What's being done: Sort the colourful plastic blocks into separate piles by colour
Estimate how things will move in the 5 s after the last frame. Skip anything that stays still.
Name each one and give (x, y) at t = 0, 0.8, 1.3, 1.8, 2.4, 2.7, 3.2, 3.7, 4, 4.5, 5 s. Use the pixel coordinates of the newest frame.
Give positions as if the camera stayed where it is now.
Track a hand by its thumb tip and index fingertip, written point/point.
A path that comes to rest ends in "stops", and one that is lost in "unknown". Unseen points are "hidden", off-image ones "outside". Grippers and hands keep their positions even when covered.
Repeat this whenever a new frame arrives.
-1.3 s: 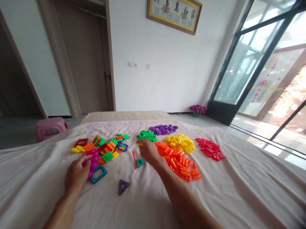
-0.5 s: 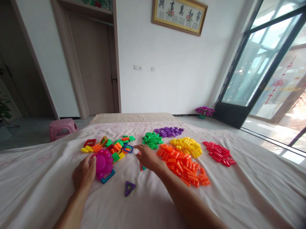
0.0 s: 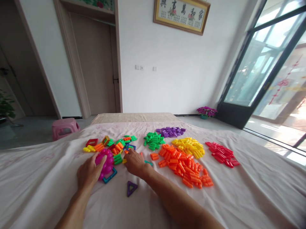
yellow plastic block: (124, 161) (183, 137) hidden hidden hidden hidden hidden hidden hidden hidden hidden
green plastic block: (118, 159) (118, 159) (118, 159) (118, 160) (148, 139) hidden hidden hidden hidden hidden hidden
orange plastic block: (128, 151) (128, 151) (128, 151) (128, 151) (128, 151) (128, 151) (128, 151) (132, 152) (158, 141) hidden hidden
left hand: (103, 156)/(98, 154) (101, 159)/(98, 154) (99, 160)/(97, 154) (99, 160)/(97, 154) (99, 159)/(97, 154) (99, 159)/(97, 154) (96, 160)/(92, 155) stops
right hand: (125, 165)/(125, 161) (182, 136)/(182, 131) (128, 161)/(124, 150) (120, 165)/(122, 161) (148, 141)/(146, 138) (132, 156)/(129, 150) (129, 155)/(126, 152) (132, 154)/(131, 149) (158, 144)/(155, 141) (121, 163)/(111, 160) (120, 169)/(116, 167)

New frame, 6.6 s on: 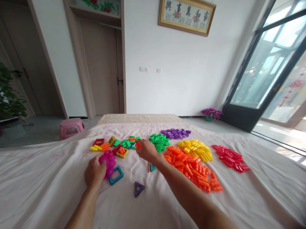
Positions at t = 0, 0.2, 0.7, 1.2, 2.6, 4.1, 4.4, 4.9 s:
magenta plastic toy mould: (108, 163) (110, 164) (110, 164) (109, 162) (110, 162) (114, 169) stops
orange plastic block: (138, 146) (159, 148) hidden hidden hidden hidden hidden hidden
left hand: (103, 159)/(103, 155) (103, 159)/(103, 155) (104, 159)/(103, 155) (104, 159)/(104, 154) (104, 159)/(106, 155) (103, 155)/(102, 151) (107, 148)/(105, 144) (111, 147)/(106, 143)
right hand: (139, 149)/(136, 142) (160, 152)/(156, 146) (150, 154)/(147, 151) (117, 153)/(122, 149) (133, 143)/(129, 138) (147, 174)/(140, 169) (147, 176)/(140, 175) (146, 177)/(140, 178)

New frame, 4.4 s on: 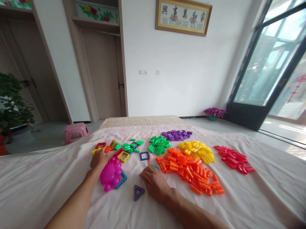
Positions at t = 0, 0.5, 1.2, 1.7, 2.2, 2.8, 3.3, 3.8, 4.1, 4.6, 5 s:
orange plastic block: (108, 149) (109, 149) (144, 161) (170, 152) hidden hidden hidden hidden hidden hidden hidden
yellow plastic block: (99, 149) (99, 149) (99, 149) (99, 149) (102, 148) (118, 150) (147, 167) (187, 144) hidden hidden hidden
yellow plastic block: (94, 152) (94, 152) (94, 152) (94, 152) (98, 151) (113, 151) (141, 169) (141, 168) (141, 167) (147, 171) (191, 144)
left hand: (108, 152)/(106, 148) (112, 151)/(108, 147) (141, 162)/(140, 154) (109, 154)/(112, 155) (100, 152)/(100, 146) (117, 151)/(117, 149) (146, 169)/(147, 165) unknown
right hand: (146, 179)/(139, 178) (146, 180)/(139, 181) (151, 163)/(149, 155) (172, 149)/(170, 153) (154, 166)/(151, 170) (149, 173)/(145, 175) (150, 168)/(147, 165) (188, 144)/(185, 141) (193, 144)/(190, 139) (149, 172)/(148, 172) (191, 144)/(190, 141)

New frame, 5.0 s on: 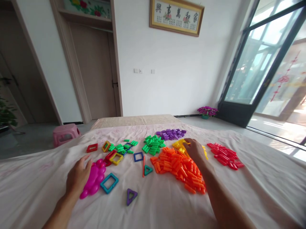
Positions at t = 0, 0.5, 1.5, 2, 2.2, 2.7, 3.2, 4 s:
green plastic block: (134, 143) (134, 143) (151, 135) hidden hidden hidden hidden hidden
green plastic block: (130, 152) (130, 152) (130, 152) (132, 150) (142, 140) hidden hidden hidden
green plastic block: hidden (123, 151) (123, 151) (123, 151) (123, 151) (123, 151) (137, 139) hidden
left hand: (92, 159)/(92, 156) (95, 161)/(98, 160) (94, 161)/(98, 161) unknown
right hand: (185, 143)/(184, 140) (141, 149)/(138, 145) (151, 138)/(149, 135) (132, 151)/(133, 150) (143, 141)/(143, 141) (129, 148)/(127, 145) (140, 142)/(137, 137) (125, 153)/(124, 149)

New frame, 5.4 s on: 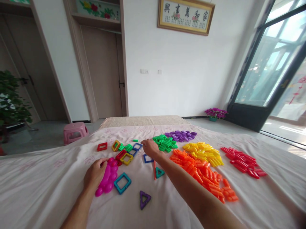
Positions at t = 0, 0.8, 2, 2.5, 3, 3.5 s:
green plastic block: (129, 148) (150, 138) hidden hidden hidden hidden
small green plastic block: (135, 141) (135, 141) (149, 133) stops
right hand: (144, 146)/(141, 144) (152, 140)/(148, 136) (150, 138)/(147, 135) (129, 147)/(127, 145) (144, 138)/(141, 135) (117, 151)/(118, 144)

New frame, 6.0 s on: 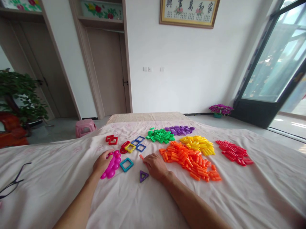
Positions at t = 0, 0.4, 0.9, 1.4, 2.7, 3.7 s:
orange plastic stick: (142, 157) (144, 167) stops
right hand: (146, 163)/(143, 165) (149, 162)/(143, 160) (153, 153)/(152, 150) (153, 155)/(151, 154) (142, 142)/(140, 137) (139, 140)/(139, 133)

